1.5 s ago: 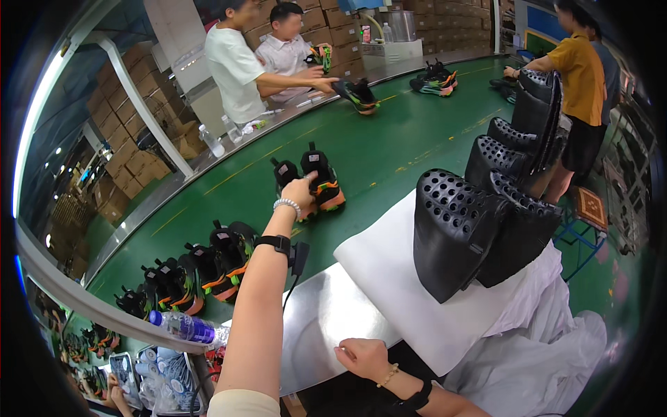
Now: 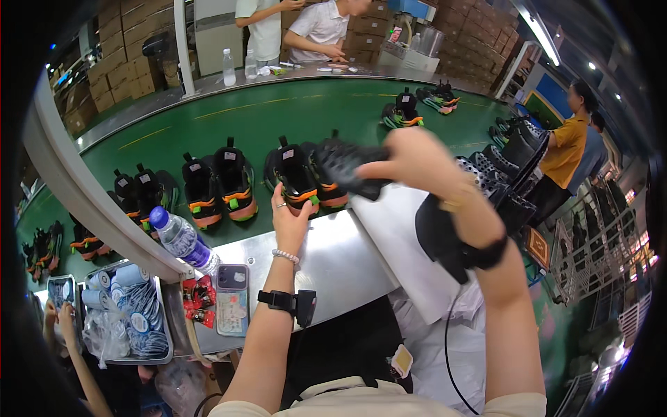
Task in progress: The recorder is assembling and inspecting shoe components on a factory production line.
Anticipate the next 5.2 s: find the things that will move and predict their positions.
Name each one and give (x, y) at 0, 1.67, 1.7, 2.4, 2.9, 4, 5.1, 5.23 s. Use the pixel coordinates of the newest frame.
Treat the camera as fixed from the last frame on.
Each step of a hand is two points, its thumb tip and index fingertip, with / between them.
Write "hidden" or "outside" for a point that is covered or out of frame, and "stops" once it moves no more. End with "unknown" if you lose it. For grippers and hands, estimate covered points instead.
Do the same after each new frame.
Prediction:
black sneaker with orange and green trim: (294, 175) (268, 187) (272, 185) (262, 179) (262, 179) (262, 179) (274, 167) (279, 168)
black sneaker with orange and green trim: (328, 181) (328, 181) (328, 181) (329, 170) (316, 167) (291, 166) (314, 168) (306, 167)
black perforated shoe insert: hidden hidden hidden (519, 206) (348, 167) hidden hidden hidden
left hand: (307, 203)/(281, 182) (275, 177)/(257, 169) (274, 175)/(259, 168) (321, 201)/(306, 183) (328, 203)/(315, 183) (311, 205)/(299, 195) (271, 227)/(257, 217) (276, 205)/(247, 187)
right hand: (366, 175)/(397, 162) (517, 203)/(520, 187) (533, 198)/(536, 185) (523, 214)/(531, 198) (358, 174)/(373, 166) (293, 168)/(294, 169) (302, 233)/(310, 206) (304, 233)/(310, 211)

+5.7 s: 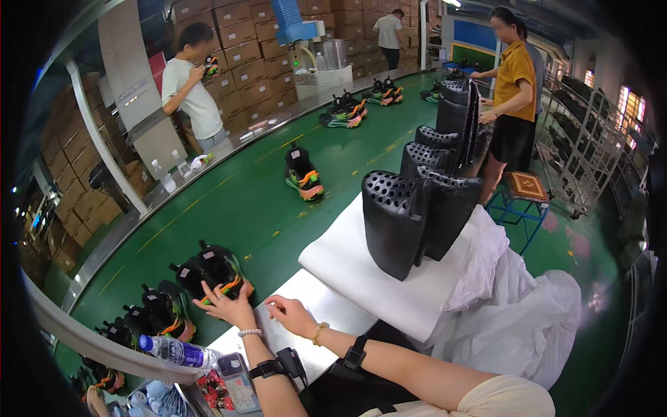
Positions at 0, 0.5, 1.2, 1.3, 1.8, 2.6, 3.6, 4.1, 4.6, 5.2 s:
black sneaker with orange and green trim: (303, 173) (303, 173) (303, 173) (303, 173) (300, 176) (259, 248) (246, 254) (242, 251) (238, 255) (223, 260)
left hand: (243, 288)/(221, 287) (235, 288)/(241, 286) (239, 282)/(244, 276) (238, 282)/(243, 276) (301, 191)/(290, 173) (276, 251)/(263, 251) (271, 276)/(242, 266) (271, 279)/(246, 271) (256, 279)/(249, 273) (252, 257)/(240, 241)
right hand: (268, 307)/(266, 303) (273, 308)/(272, 308) (292, 322)/(294, 327) (295, 329)/(298, 332) (317, 346)/(316, 344) (329, 343)/(326, 342) (293, 226)/(327, 194) (246, 258)/(251, 254) (242, 262)/(244, 259) (430, 210)/(430, 194)

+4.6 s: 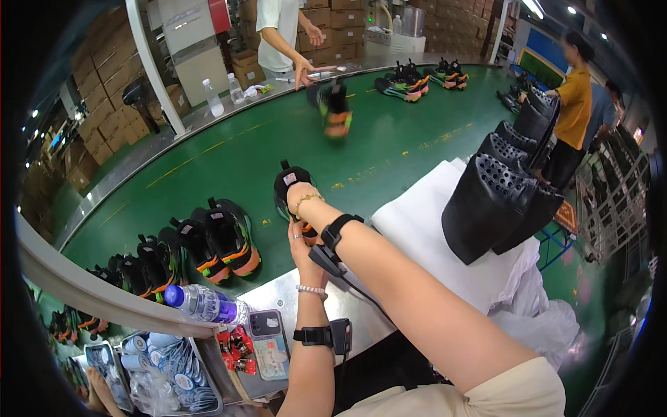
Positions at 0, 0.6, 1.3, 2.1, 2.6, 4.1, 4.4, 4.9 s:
black sneaker with orange and green trim: (295, 197) (273, 199) (273, 199) (273, 199) (273, 199) (270, 225) (265, 227) (332, 249)
black sneaker with orange and green trim: (331, 107) (331, 107) (362, 190) (320, 208) (298, 205) (325, 213) (313, 220) (364, 229)
black perforated shoe insert: hidden hidden (535, 194) (338, 190) (307, 192) hidden hidden hidden
left hand: (315, 228)/(306, 219) (318, 203)/(310, 182) (343, 196)/(335, 185) (346, 223)/(328, 210) (337, 227)/(321, 215) (304, 273)/(293, 273) (297, 273)/(290, 272) (296, 233)/(271, 219)
right hand: (294, 205)/(297, 202) (537, 206)/(541, 191) (541, 210)/(544, 186) (341, 195)/(358, 182) (314, 204)/(316, 192) (330, 261)/(334, 249) (328, 261)/(330, 243) (326, 244)/(322, 248)

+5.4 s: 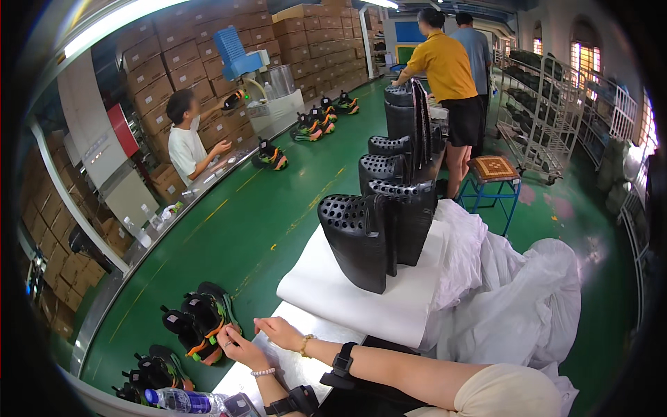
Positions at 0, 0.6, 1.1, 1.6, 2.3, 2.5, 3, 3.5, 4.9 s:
left hand: (227, 329)/(227, 327) (268, 319)/(270, 320) (266, 320)/(269, 325) (270, 320)/(271, 317) (271, 322)/(271, 313) (269, 320)/(273, 316) (255, 315)/(271, 317) (254, 315)/(269, 317) (262, 315)/(270, 316)
right hand: (255, 320)/(260, 333) (256, 324)/(259, 333) (251, 334)/(257, 334) (252, 335)/(260, 337) (253, 340)/(264, 340) (252, 335)/(264, 339) stops

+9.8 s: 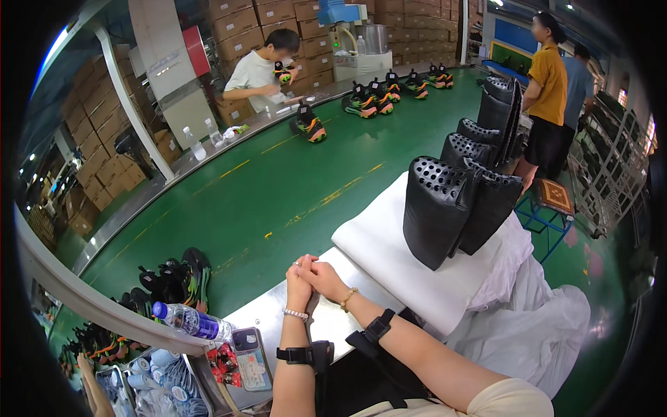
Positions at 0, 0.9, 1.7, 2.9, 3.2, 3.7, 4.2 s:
black sneaker with orange and green trim: hidden (299, 75) (299, 75) (279, 165) (301, 180) (305, 215) (293, 221)
black perforated shoe insert: hidden hidden hidden hidden hidden (508, 195) (478, 201)
left hand: (306, 256)/(316, 262) (306, 257)/(316, 263) (305, 257)/(316, 262) (298, 180)/(281, 166) (299, 191)/(291, 187) (306, 201)/(295, 189) (314, 245)/(295, 229)
right hand: (297, 268)/(302, 279) (297, 268)/(303, 280) (298, 267)/(302, 279) (295, 268)/(299, 277) (295, 265)/(299, 275) (369, 254)/(369, 251) (454, 193)/(481, 178)

